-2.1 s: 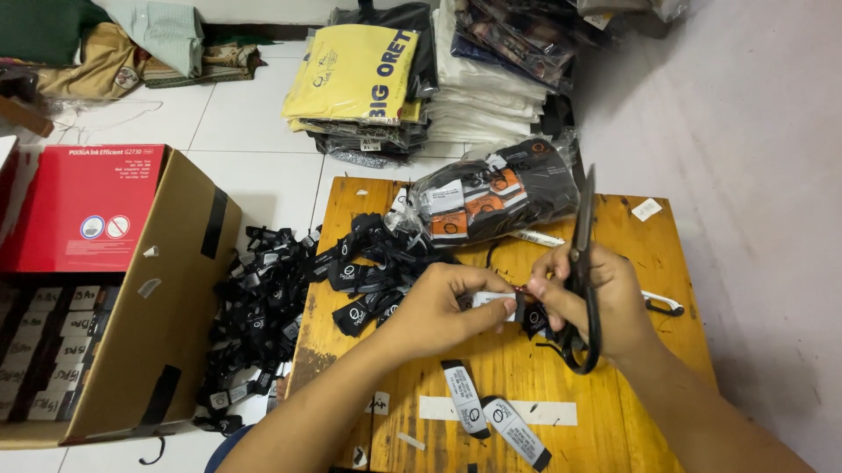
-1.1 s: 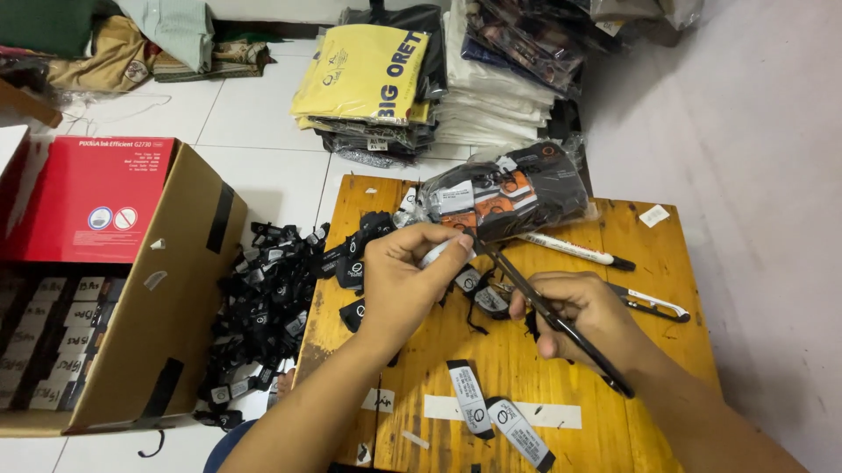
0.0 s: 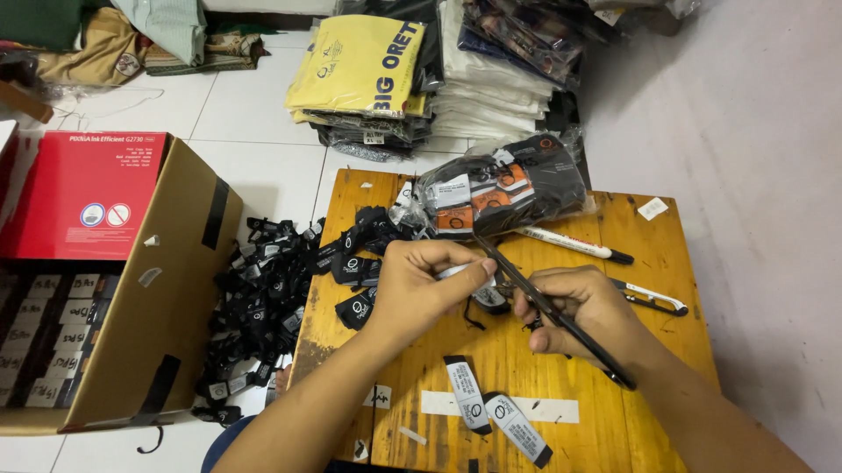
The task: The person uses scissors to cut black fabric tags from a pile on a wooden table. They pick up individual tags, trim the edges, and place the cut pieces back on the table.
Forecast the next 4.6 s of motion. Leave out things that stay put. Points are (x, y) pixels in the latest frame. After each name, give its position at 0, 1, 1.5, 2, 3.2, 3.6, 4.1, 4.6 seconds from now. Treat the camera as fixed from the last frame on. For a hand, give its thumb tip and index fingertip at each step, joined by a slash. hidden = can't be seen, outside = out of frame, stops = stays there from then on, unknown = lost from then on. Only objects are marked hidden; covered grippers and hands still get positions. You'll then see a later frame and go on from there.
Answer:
black and white fabric tag: (467, 271) (467, 275) (467, 275) (467, 275) (463, 257) (462, 254) (466, 258) (467, 259)
right hand: (515, 344)/(519, 321) (521, 356)/(523, 325) (520, 362)/(519, 324) (514, 342)/(526, 324) (518, 365)/(513, 315) (539, 326)/(517, 318) (538, 331)/(524, 326) (532, 326)/(527, 328)

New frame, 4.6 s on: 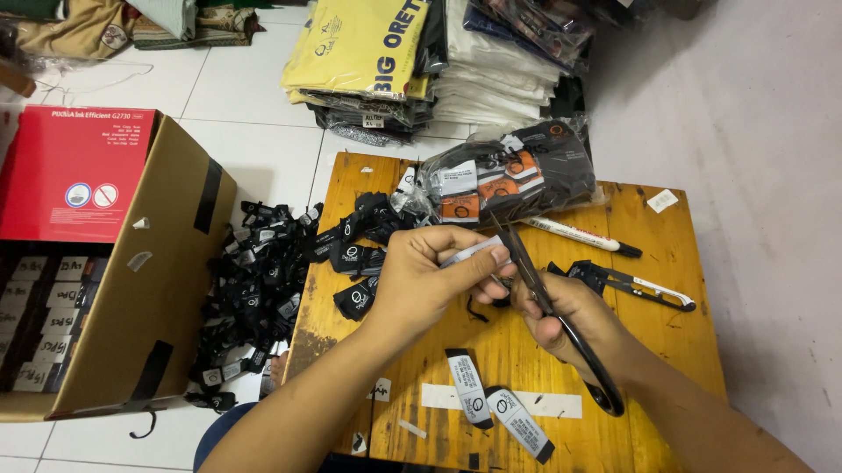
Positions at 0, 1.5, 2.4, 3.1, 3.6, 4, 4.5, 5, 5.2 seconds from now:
right hand: (545, 322)/(536, 322) (536, 319)/(539, 324) (533, 319)/(540, 324) (519, 318)/(538, 324) (528, 319)/(535, 326) (531, 345)/(534, 330) (557, 338)/(510, 329) (549, 330)/(514, 332) (543, 327)/(518, 334)

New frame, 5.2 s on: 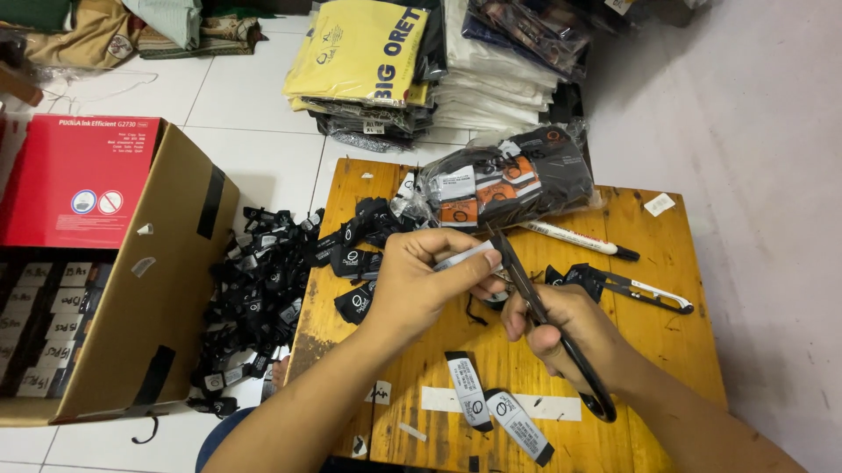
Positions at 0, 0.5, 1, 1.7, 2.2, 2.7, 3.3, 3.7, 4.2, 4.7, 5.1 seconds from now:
black scissors: (539, 313) (538, 311) (538, 311) (537, 309) (537, 309) (537, 310) (550, 300) (606, 264) (593, 264) (629, 238) (656, 242)
black and white fabric tag: (470, 255) (469, 253) (468, 253) (469, 253) (468, 253) (470, 254) (471, 250) (490, 254) (524, 276) (559, 238) (550, 240)
black and white fabric tag: (468, 390) (468, 390) (468, 390) (468, 390) (468, 390) (468, 390) (468, 390) (468, 390) (468, 390) (477, 401) (515, 387)
left hand: (497, 258)/(499, 259) (496, 258)/(499, 258) (496, 259)/(497, 257) (495, 258)/(498, 258) (496, 258)/(498, 257) (497, 258)/(498, 259) (495, 256)/(497, 254) (498, 263)/(508, 242) (527, 299)/(521, 225) (485, 382)/(492, 353) (488, 368)/(492, 368)
right hand: (539, 328)/(516, 336) (541, 330)/(526, 338) (541, 333)/(530, 338) (535, 333)/(527, 337) (524, 328)/(528, 338) (520, 325)/(525, 342) (523, 305)/(534, 326) (563, 261)/(568, 265) (538, 278)/(564, 276) (588, 236)/(608, 239) (615, 224)/(635, 241)

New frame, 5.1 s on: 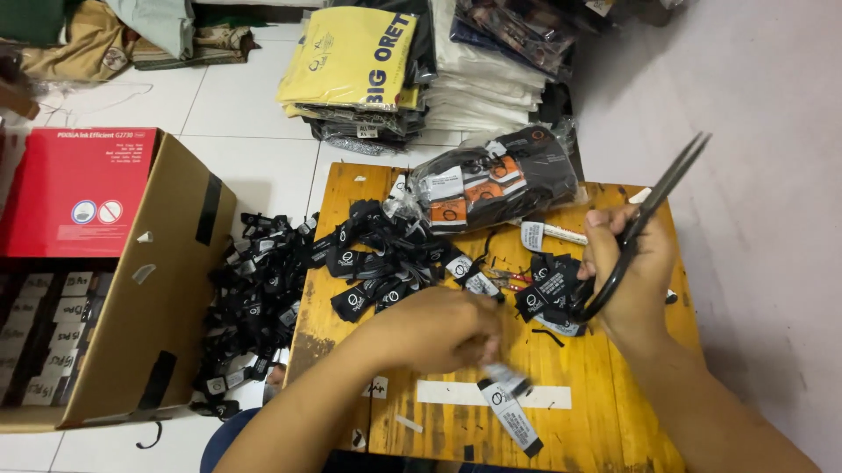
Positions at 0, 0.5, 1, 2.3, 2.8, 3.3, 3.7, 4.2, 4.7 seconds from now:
black scissors: (631, 233) (593, 257) (583, 259) (610, 241) (576, 259) (581, 255) (542, 303) (533, 301) (527, 297)
black and white fabric tag: (504, 376) (518, 268) (505, 278) (492, 282) (496, 285) (466, 256) (451, 241) (448, 245) (448, 247)
left hand: (477, 358)/(481, 358) (491, 268)/(489, 265) (511, 291)/(512, 277) (497, 294)/(493, 294) (517, 299)/(522, 275) (488, 258)/(493, 253) (483, 240)/(483, 232) (483, 243)/(478, 238) (481, 247)/(476, 242)
right hand: (593, 217)/(612, 233) (533, 278)/(573, 264) (523, 274)/(558, 271) (568, 235)/(579, 241) (525, 274)/(546, 269) (532, 272)/(547, 255) (513, 335)/(494, 275) (505, 329)/(499, 295) (497, 313)/(502, 311)

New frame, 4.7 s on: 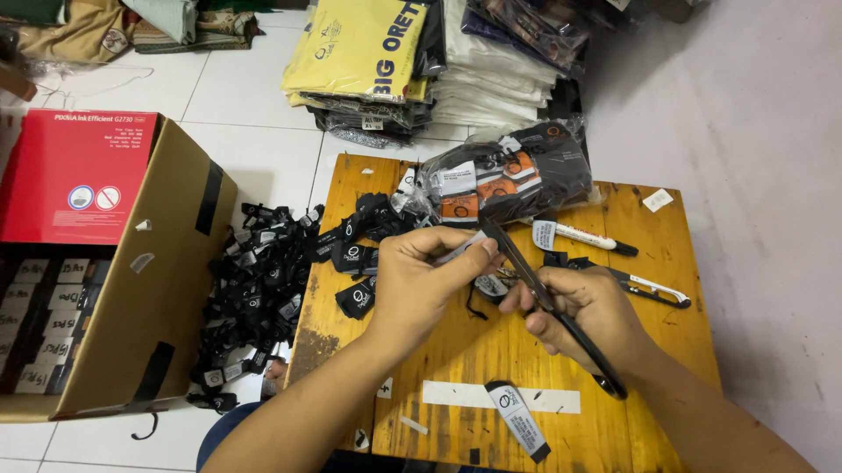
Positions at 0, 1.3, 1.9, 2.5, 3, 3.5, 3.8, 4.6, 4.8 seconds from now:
black scissors: (546, 301) (550, 304) (552, 306) (551, 307) (626, 248) (628, 245) (629, 241) (598, 263) (601, 262)
black and white fabric tag: (463, 246) (461, 248) (464, 251) (461, 248) (483, 242) (516, 257) (517, 256) (511, 283) (513, 283)
left hand: (498, 247)/(493, 241) (499, 251)/(493, 250) (497, 254)/(493, 253) (498, 253)/(494, 250) (487, 237)/(491, 234) (514, 270)/(514, 235) (512, 259)/(499, 215) (526, 286)/(524, 272) (523, 294)/(527, 282)
right hand: (514, 317)/(518, 314) (526, 342)/(523, 318) (562, 371)/(529, 316) (581, 368)/(529, 313) (564, 263)/(587, 253) (557, 259)/(599, 246) (570, 249)/(595, 243) (530, 287)/(570, 266) (534, 282)/(576, 267)

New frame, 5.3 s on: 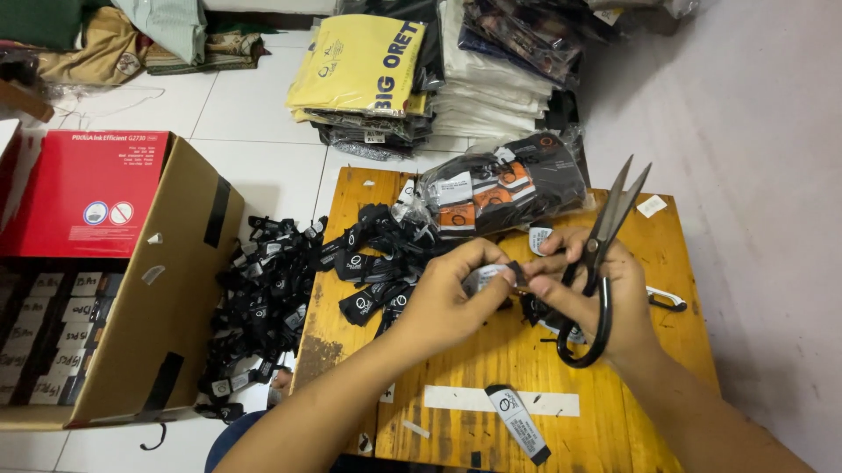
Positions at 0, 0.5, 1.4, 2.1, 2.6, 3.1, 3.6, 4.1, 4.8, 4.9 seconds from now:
black scissors: (595, 255) (590, 258) (532, 303) (532, 302) (533, 302) (532, 302) (532, 303) (532, 302) (535, 307) (537, 309)
black and white fabric tag: (491, 276) (482, 271) (452, 248) stops
left hand: (509, 282)/(511, 277) (505, 275)/(507, 268) (482, 249)/(484, 246) (483, 246)/(484, 242) (480, 248)/(481, 242) stops
right hand: (533, 279)/(568, 261) (536, 289)/(562, 265) (496, 338)/(504, 311) (498, 315)/(513, 319) (498, 317)/(512, 320) (500, 315)/(513, 320) (499, 315)/(514, 321) (498, 315)/(515, 323) (500, 339)/(519, 326) (504, 357)/(515, 326)

